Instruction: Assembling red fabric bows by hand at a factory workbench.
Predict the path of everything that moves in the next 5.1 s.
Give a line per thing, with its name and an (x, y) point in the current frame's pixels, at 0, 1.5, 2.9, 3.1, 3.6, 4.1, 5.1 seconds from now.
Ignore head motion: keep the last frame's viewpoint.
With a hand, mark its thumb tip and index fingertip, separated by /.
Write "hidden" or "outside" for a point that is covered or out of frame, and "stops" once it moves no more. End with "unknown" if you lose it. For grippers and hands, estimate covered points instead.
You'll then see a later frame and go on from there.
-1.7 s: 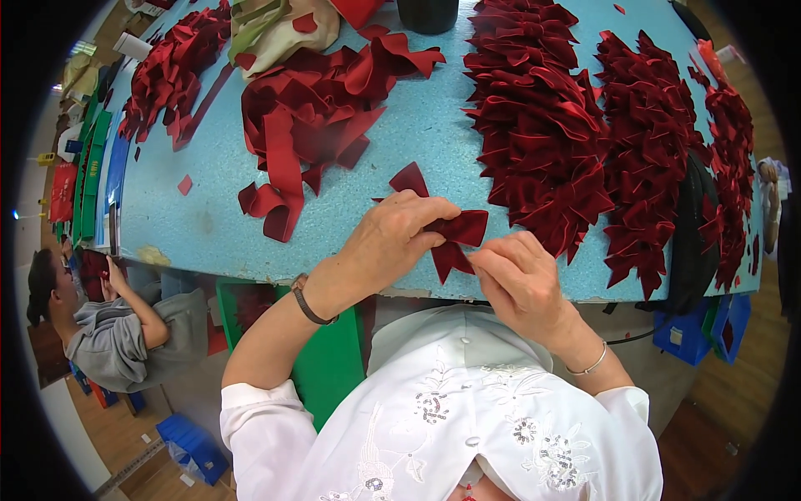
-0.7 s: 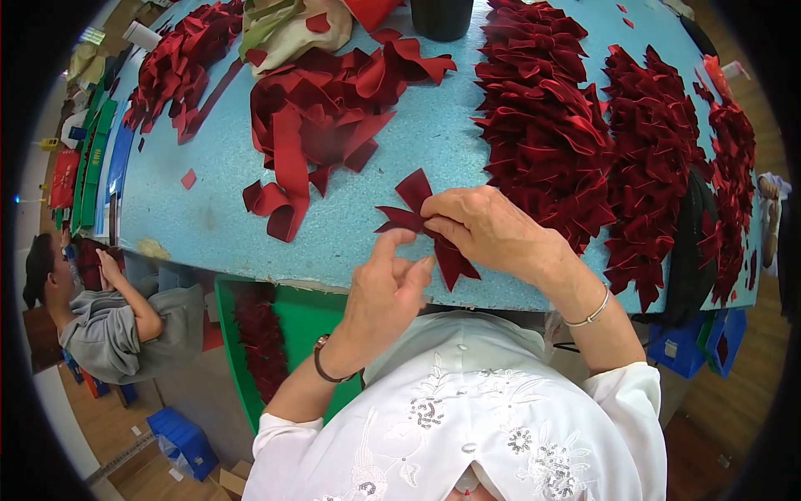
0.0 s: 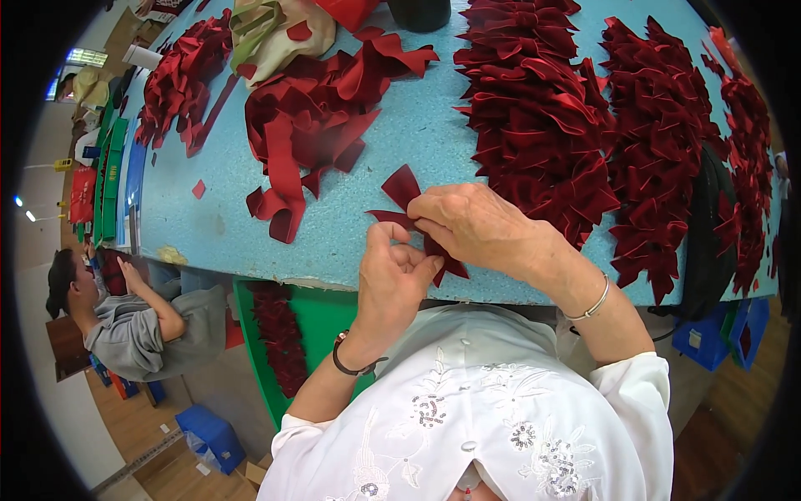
left hand: (439, 257)/(406, 238) (435, 344)/(447, 306) (396, 207)/(388, 203) (391, 203)/(383, 203) (369, 187)/(360, 186) (405, 255)/(405, 216) (421, 180)/(423, 164)
right hand: (428, 223)/(426, 217) (429, 221)/(423, 212) (433, 227)/(423, 213) (437, 231)/(421, 216) (442, 239)/(418, 216) (435, 241)/(417, 219) (431, 245)/(420, 218)

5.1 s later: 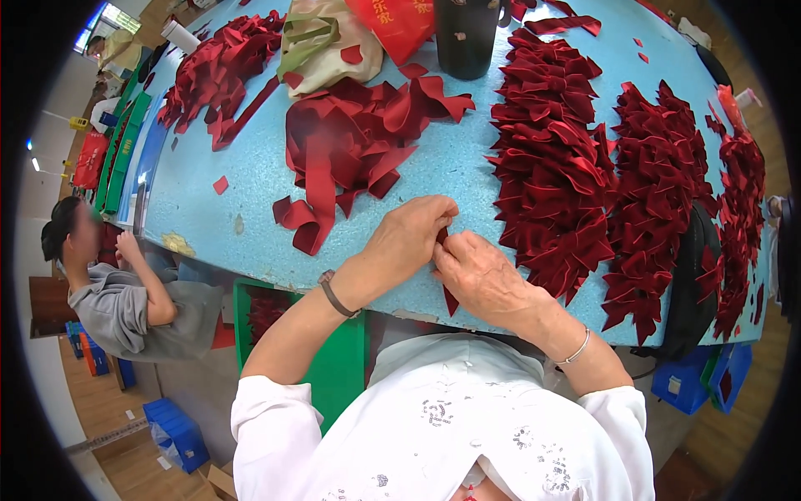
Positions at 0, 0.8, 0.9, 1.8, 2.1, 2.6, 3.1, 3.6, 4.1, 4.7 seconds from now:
left hand: (444, 219)/(448, 205) (438, 220)/(425, 215) (437, 220)/(425, 217) (437, 219)/(445, 204) (434, 213)/(449, 187) (446, 214)/(446, 219) (430, 183)/(423, 181) (457, 257)/(451, 252) (452, 256)/(450, 249) (454, 263)/(451, 252)
right hand: (444, 278)/(439, 253) (441, 280)/(441, 251) (441, 280)/(440, 251) (440, 280)/(440, 252) (439, 280)/(439, 253) (438, 281)/(438, 253) (437, 277)/(441, 251) (506, 258)/(502, 256) (460, 287)/(467, 284) (501, 278)/(505, 276)

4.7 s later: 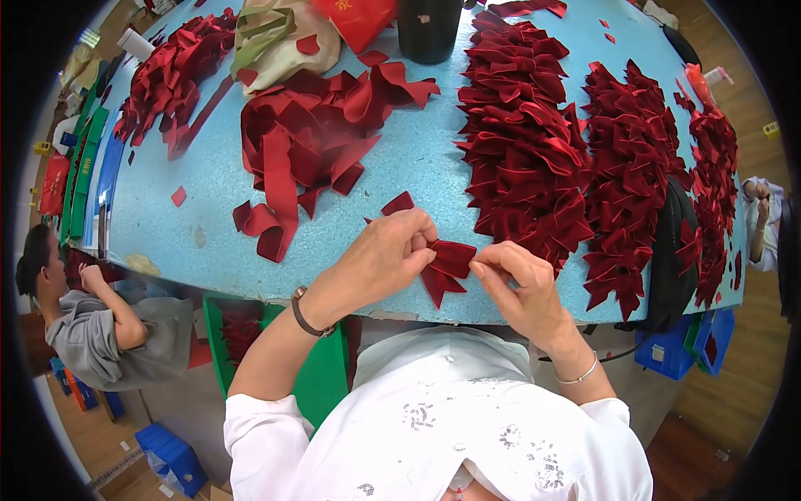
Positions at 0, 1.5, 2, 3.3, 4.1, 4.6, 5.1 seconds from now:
left hand: (429, 254)/(425, 243) (438, 230)/(422, 223) (387, 260)/(385, 237) (425, 220)/(430, 225) (409, 192)/(417, 206) (431, 203)/(432, 215) (360, 175)/(356, 171)
right hand: (480, 265)/(485, 263) (417, 339)/(442, 334) (478, 315)/(501, 322) (443, 214)/(436, 252) (462, 238)/(463, 275) (422, 235)/(425, 269) (466, 276)/(471, 301)

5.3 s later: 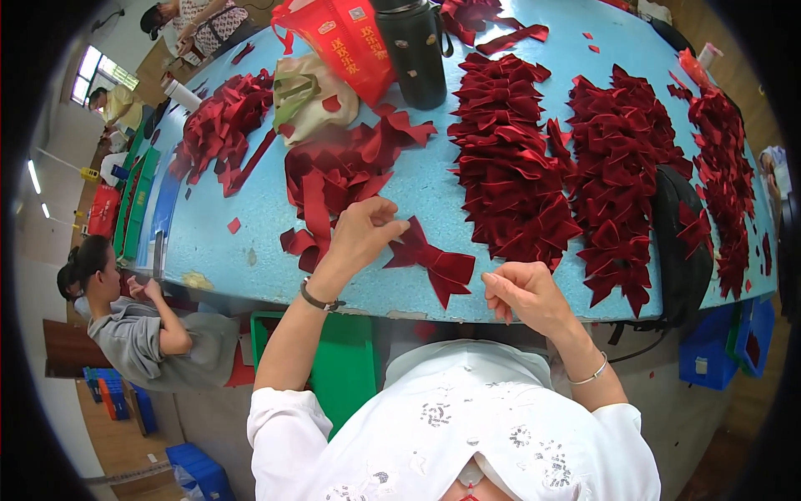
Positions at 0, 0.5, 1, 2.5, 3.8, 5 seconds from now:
dark red fabric bow: (428, 257) (428, 259) (412, 259) (414, 254) (385, 259) (389, 261)
left hand: (400, 221)/(392, 213) (402, 228)/(394, 224) (386, 304)/(386, 305) (426, 277)/(408, 254) (378, 264)/(374, 234) (409, 312)/(386, 264)
right hand: (486, 274)/(488, 297) (488, 278)/(490, 299) (471, 295)/(475, 311) (472, 256)/(467, 266) (474, 277)/(472, 284) (407, 308)/(401, 247)

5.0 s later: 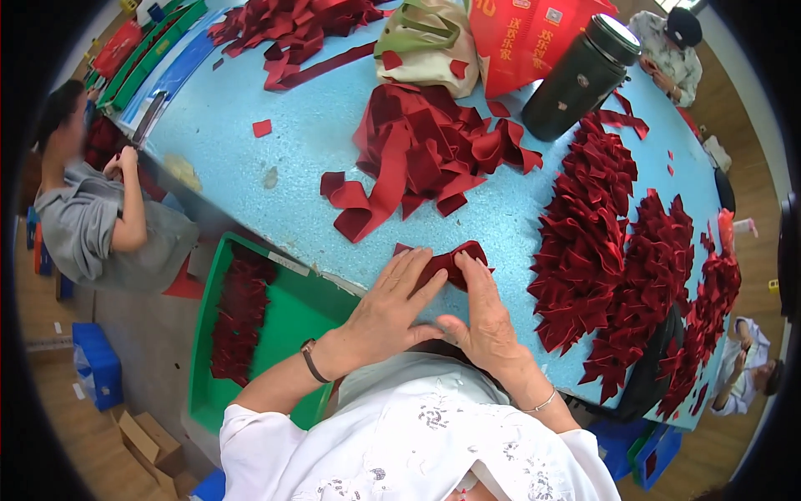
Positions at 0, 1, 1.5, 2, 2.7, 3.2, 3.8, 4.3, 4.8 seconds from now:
dark red fabric bow: (442, 266) (436, 268) (441, 268) (441, 263) (441, 268) (443, 268) (455, 271) (429, 283) (214, 356)
left hand: (436, 324)/(440, 269) (416, 313)/(419, 276) (398, 316)/(404, 284) (427, 320)/(434, 272) (391, 294)/(392, 262) (402, 280)/(415, 263) (426, 267)/(437, 243) (401, 288)/(397, 264) (214, 347)/(212, 347)
right hand: (437, 320)/(465, 259) (433, 326)/(440, 275) (456, 329)/(462, 293) (427, 328)/(448, 269) (449, 319)/(478, 270) (489, 337)/(503, 321) (484, 342)/(494, 332) (492, 348)/(498, 345) (451, 349)/(451, 347)

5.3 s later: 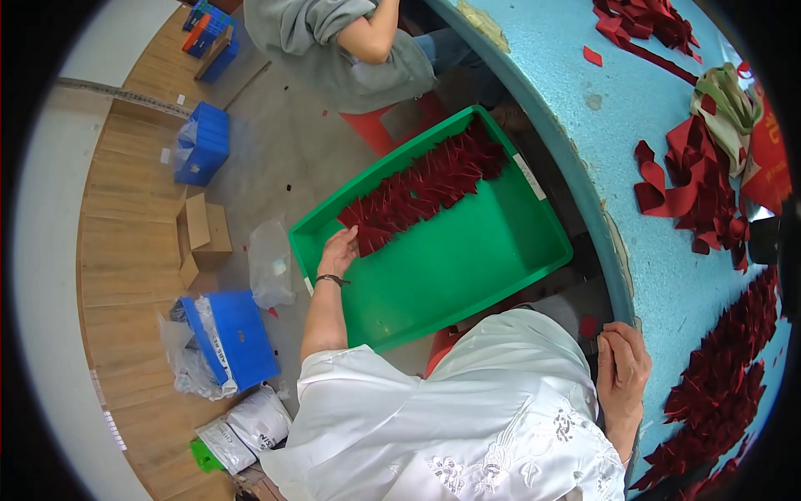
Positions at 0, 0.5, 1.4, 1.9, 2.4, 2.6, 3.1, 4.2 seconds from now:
left hand: (355, 228)/(350, 227) (353, 229)/(350, 226) (354, 225)/(348, 223) (348, 184)/(346, 184) (364, 132)/(366, 134) (387, 137)/(389, 139) (454, 154)/(452, 160) (708, 146)/(708, 139)
right hand: (607, 338)/(608, 335) (598, 341)/(600, 337) (593, 348)/(599, 345) (606, 357)/(610, 355) (627, 360)/(631, 358) (629, 359)/(630, 358) (629, 357)/(628, 354) (631, 350)/(631, 346)

